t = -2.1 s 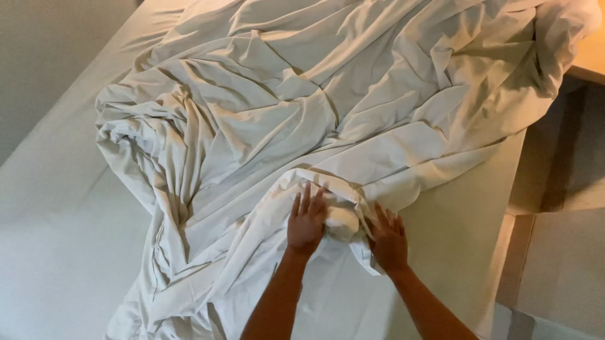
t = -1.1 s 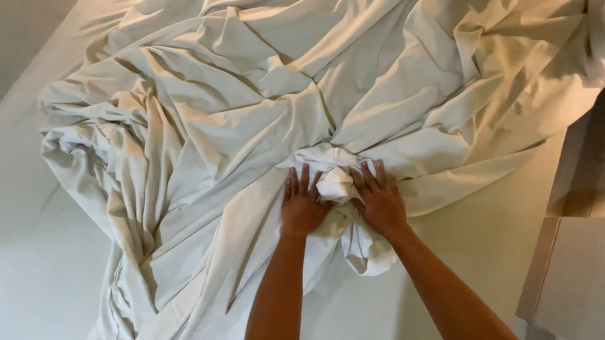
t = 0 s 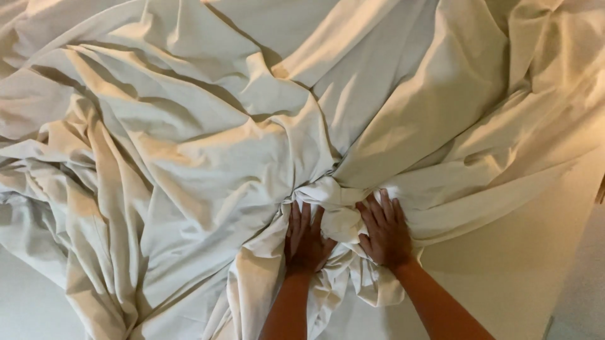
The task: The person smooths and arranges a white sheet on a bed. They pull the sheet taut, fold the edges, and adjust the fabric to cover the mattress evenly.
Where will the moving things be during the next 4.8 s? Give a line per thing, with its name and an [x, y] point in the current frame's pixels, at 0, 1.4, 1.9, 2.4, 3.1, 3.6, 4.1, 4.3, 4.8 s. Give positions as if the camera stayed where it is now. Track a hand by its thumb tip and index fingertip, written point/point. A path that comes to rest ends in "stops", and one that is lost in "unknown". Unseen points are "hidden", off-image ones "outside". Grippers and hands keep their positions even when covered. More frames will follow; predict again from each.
white bed sheet: [298, 151] [271, 149] [274, 181] [272, 195] [282, 151] [298, 152] [300, 146] stops
left hand: [339, 237]/[320, 205] [315, 232]/[309, 206] [329, 284]/[332, 257] [339, 275]/[350, 250] [338, 242]/[324, 210] [282, 183]/[275, 158] [361, 205]/[394, 185] [374, 167]/[396, 148] [334, 161]/[361, 131]
right hand: [359, 236]/[361, 203] [336, 244]/[348, 200] [345, 278]/[378, 235] [432, 235]/[436, 176] [381, 248]/[403, 201] [424, 243]/[433, 210] [417, 243]/[427, 216] [409, 242]/[426, 216] [409, 243]/[422, 215]

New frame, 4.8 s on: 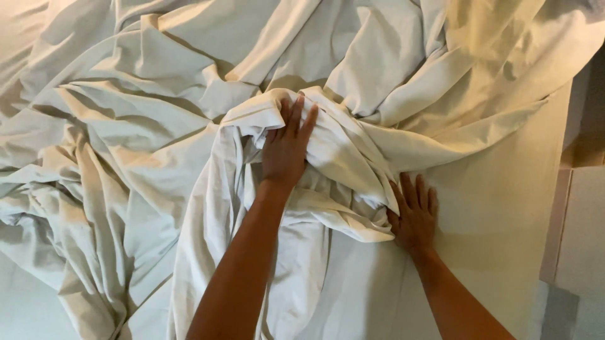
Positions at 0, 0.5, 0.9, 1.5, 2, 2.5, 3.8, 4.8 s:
white bed sheet: [269, 127] [262, 127] [259, 125] [266, 154] [274, 157] [270, 154] [259, 151] [244, 157]
left hand: [298, 138]/[312, 105] [333, 227]/[312, 190] [333, 223]/[318, 196] [420, 312]/[420, 289] [369, 266]/[344, 237] [371, 272]/[349, 245] [371, 264]/[358, 233] [276, 257]/[278, 234]
right hand: [387, 208]/[393, 180] [390, 209]/[398, 179] [385, 222]/[396, 190] [400, 243]/[426, 199] [416, 224]/[400, 197] [424, 223]/[413, 192] [395, 229]/[389, 194] [365, 221]/[375, 183]

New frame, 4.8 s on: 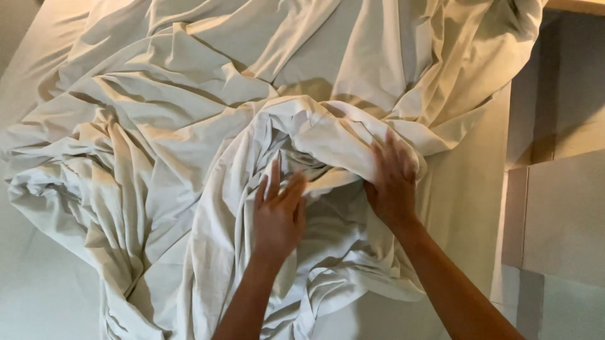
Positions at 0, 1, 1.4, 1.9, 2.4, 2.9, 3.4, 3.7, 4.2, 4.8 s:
white bed sheet: [279, 123] [283, 115] [284, 118] [277, 119] [275, 128] [266, 128] [267, 125] [258, 130] [260, 131] [260, 123]
left hand: [302, 198]/[304, 180] [309, 179]/[315, 154] [311, 175]/[314, 165] [311, 198]/[317, 187] [310, 232]/[315, 222] [318, 255]/[329, 237] [286, 244]/[294, 225] [330, 288]/[339, 268] [330, 240]/[315, 206] [274, 166]/[277, 161]
right hand: [368, 179]/[375, 144] [329, 164]/[325, 142] [328, 164]/[328, 146] [339, 193]/[335, 158] [327, 229]/[330, 201] [352, 236]/[348, 218] [342, 235]/[336, 215] [348, 256]/[331, 219] [378, 265]/[355, 239] [354, 283]/[343, 257]

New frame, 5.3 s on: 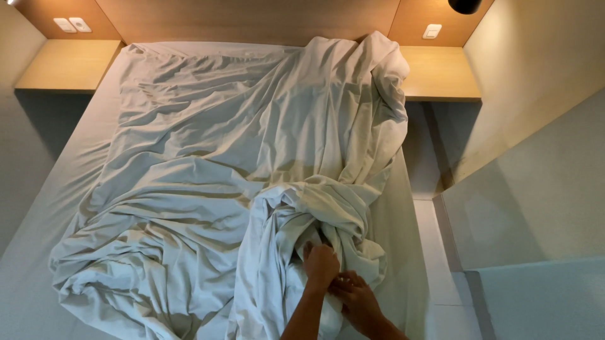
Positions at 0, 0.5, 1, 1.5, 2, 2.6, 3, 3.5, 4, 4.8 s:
white bed sheet: [260, 189] [267, 193] [276, 199] [284, 191] [276, 193] [280, 193] [271, 184] [255, 184] [253, 191] [261, 185]
left hand: [337, 257]/[331, 257] [363, 274]/[364, 263] [353, 238]/[342, 208] [277, 190]/[269, 181] [367, 271]/[362, 256] [354, 269]/[348, 253] [309, 255]/[304, 233] [314, 291]/[307, 264] [346, 300]/[341, 270] [307, 230]/[309, 223]
right hand: [340, 301]/[326, 287] [364, 251]/[348, 239] [390, 269]/[377, 260] [409, 286]/[395, 272] [376, 285]/[367, 272] [367, 268]/[365, 255] [363, 251]/[368, 218] [335, 240]/[328, 221] [404, 261]/[384, 239] [344, 276]/[329, 253]

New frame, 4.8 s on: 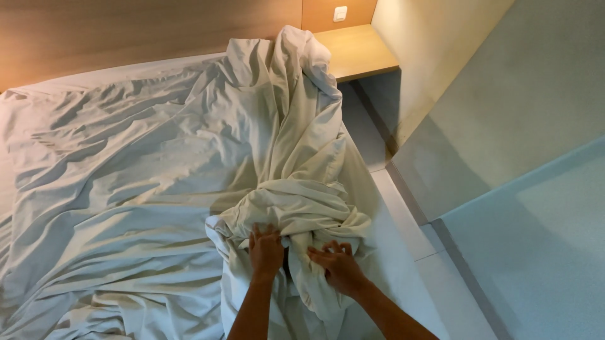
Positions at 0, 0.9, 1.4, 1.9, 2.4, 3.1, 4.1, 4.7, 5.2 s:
white bed sheet: [217, 208] [216, 220] [274, 222] [253, 217] [231, 214] [238, 213] [266, 221] [264, 218] [256, 251]
left hand: [280, 238]/[280, 230] [361, 277]/[335, 250] [374, 257]/[362, 244] [380, 247]/[377, 240] [340, 248]/[310, 232] [318, 268]/[303, 254] [373, 261]/[372, 258] [338, 281]/[313, 296] outside/[350, 325]
right hand: [329, 270]/[308, 252] [360, 257]/[340, 245] [381, 238]/[366, 232] [371, 235]/[348, 217] [346, 220]/[332, 206] [355, 215]/[336, 198] [383, 241]/[355, 212] [392, 236]/[366, 225] [388, 282]/[364, 259]

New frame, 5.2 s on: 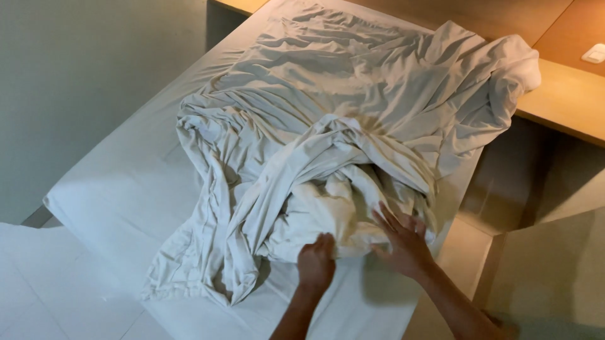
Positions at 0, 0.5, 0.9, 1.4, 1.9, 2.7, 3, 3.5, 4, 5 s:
white bed sheet: [321, 137] [309, 141] [306, 142] [312, 140] [307, 149] [308, 151] [313, 155] [330, 160] [331, 168] [314, 186]
left hand: [326, 253]/[329, 237] [334, 264]/[335, 257] [317, 232]/[314, 208] [349, 292]/[352, 285] [323, 291]/[319, 272] [323, 279]/[320, 274] [316, 275]/[312, 270] [387, 331]/[385, 320] outside outside
right hand: [379, 243]/[378, 208] [360, 264]/[341, 229] [364, 269]/[344, 240] [377, 263]/[362, 236] [358, 266]/[343, 253] [379, 283]/[368, 263] [387, 287]/[371, 269] [367, 256]/[334, 244] [354, 282]/[369, 258] [371, 269]/[374, 265]

